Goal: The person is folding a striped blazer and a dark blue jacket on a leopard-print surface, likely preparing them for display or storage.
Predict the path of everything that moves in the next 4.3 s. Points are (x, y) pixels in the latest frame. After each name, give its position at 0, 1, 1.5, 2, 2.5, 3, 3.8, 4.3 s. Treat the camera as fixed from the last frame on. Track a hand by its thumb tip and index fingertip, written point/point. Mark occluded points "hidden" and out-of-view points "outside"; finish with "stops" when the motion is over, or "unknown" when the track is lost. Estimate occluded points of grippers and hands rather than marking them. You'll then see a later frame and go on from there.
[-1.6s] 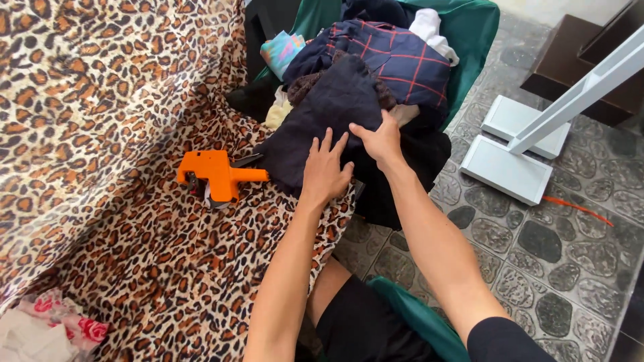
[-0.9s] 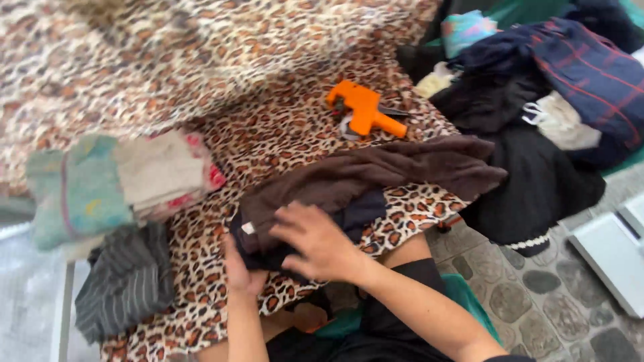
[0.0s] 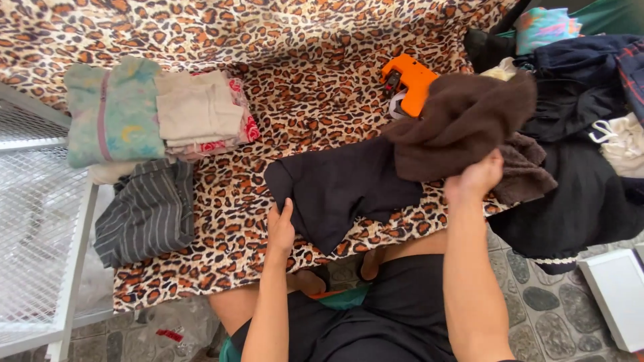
dark navy jacket with gold buttons: (340, 191) (354, 181) (354, 181) (363, 181) (320, 200) (321, 211) (319, 215) (327, 221)
brown fuzzy garment: (468, 131) (475, 140) (574, 123) stops
left hand: (287, 196)/(290, 189) (522, 186)/(541, 149) (494, 178)/(486, 138) (345, 158)/(344, 154) (215, 191)/(238, 177) (289, 220)/(267, 197) (292, 219)/(260, 222) (318, 246)/(320, 242)
right hand: (473, 143)/(469, 135) (493, 155)/(513, 141) (504, 159)/(525, 144) (409, 194)/(430, 165) (424, 143)/(423, 134) (353, 216)/(376, 174) (379, 211)/(380, 208) (385, 229)/(391, 232)

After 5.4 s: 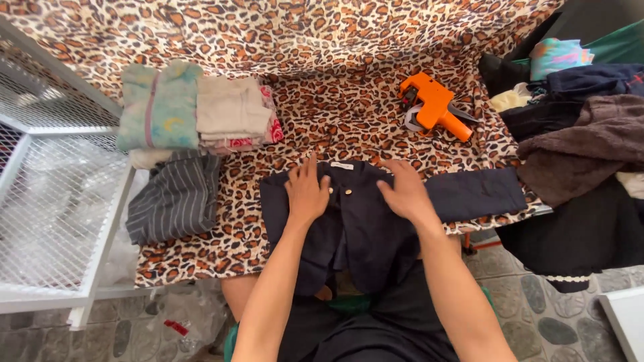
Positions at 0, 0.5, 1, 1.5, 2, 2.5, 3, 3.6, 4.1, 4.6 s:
dark navy jacket with gold buttons: (352, 223) (343, 201) (342, 208) (341, 206) (342, 208) (345, 207) (342, 212) (340, 201) stops
left hand: (326, 179)/(314, 155) (304, 165)/(292, 145) (264, 193)/(273, 209) (335, 173)/(337, 170) (334, 172)/(337, 169) (341, 183)/(331, 169) (328, 179)/(332, 176) (323, 171)/(326, 163) (332, 173)/(333, 173) (330, 171)/(333, 169)
right hand: (383, 184)/(382, 164) (362, 140)/(373, 119) (337, 194)/(351, 179) (347, 175)/(352, 169) (342, 170)/(348, 171) (381, 150)/(378, 156) (352, 162)/(356, 167) (356, 168)/(353, 163) (350, 173)/(351, 169) (347, 170)/(351, 166)

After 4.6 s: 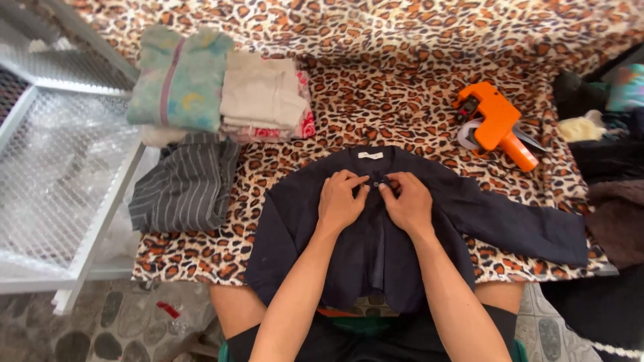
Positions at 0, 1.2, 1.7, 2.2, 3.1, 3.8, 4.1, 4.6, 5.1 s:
left hand: (366, 185)/(368, 181) (364, 181)/(365, 177) (365, 182)/(367, 177) (374, 190)/(374, 177) (356, 174)/(361, 169) (274, 272)/(273, 263) (183, 241)/(174, 231) (333, 235)/(327, 234) (325, 194)/(325, 193)
right hand: (384, 186)/(388, 181) (397, 177)/(395, 175) (385, 182)/(389, 178) (395, 183)/(398, 174) (398, 176)/(400, 179) (324, 204)/(326, 183) (328, 200)/(331, 187) (383, 160)/(380, 158) (397, 203)/(400, 186)

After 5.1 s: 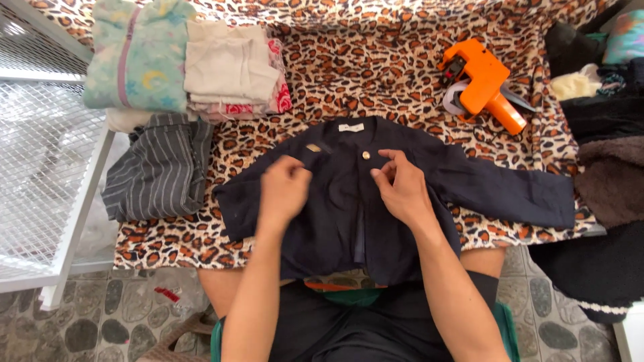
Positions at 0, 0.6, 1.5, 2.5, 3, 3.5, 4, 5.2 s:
left hand: (304, 170)/(304, 168) (323, 167)/(328, 157) (365, 191)/(353, 177) (301, 145)/(293, 127) (282, 133)/(282, 125) (284, 134)/(285, 125) (284, 134)/(285, 125) (292, 137)/(285, 127)
right hand: (376, 174)/(380, 156) (445, 162)/(443, 152) (368, 152)/(374, 135) (316, 151)/(321, 125) (321, 151)/(299, 149) (317, 153)/(302, 156) (316, 151)/(298, 153) (313, 148)/(310, 142)

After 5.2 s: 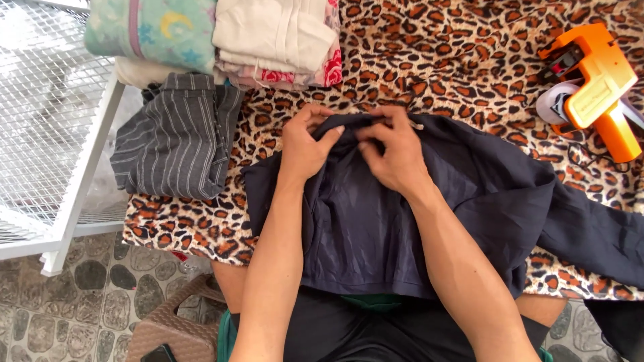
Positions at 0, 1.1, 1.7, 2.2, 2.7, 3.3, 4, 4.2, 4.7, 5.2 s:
left hand: (339, 127)/(334, 113) (321, 126)/(323, 119) (322, 129)/(323, 124) (322, 127)/(318, 121) (294, 160)/(305, 150) (322, 233)/(299, 165) (308, 209)/(298, 164) (310, 208)/(298, 165) (313, 209)/(302, 169) (320, 141)/(328, 121)
right hand: (363, 144)/(361, 137) (353, 156)/(346, 150) (349, 158)/(343, 151) (344, 165)/(348, 151) (339, 176)/(344, 125) (330, 214)/(326, 187) (328, 211)/(330, 204) (332, 195)/(336, 192) (340, 185)/(341, 165) (334, 182)/(347, 130)

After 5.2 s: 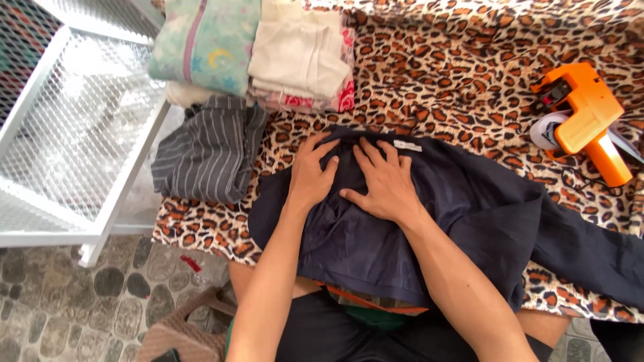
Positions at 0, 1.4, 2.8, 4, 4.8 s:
dark navy jacket with gold buttons: (392, 223) (389, 224) (397, 218) (408, 221) (426, 226)
left hand: (332, 157)/(339, 141) (330, 163)/(344, 147) (343, 162)/(345, 147) (355, 177)/(335, 129) (455, 166)/(452, 132)
right hand: (343, 194)/(356, 149) (346, 184)/(354, 161) (382, 160)/(398, 139) (468, 194)/(472, 178) (483, 152)/(486, 155)

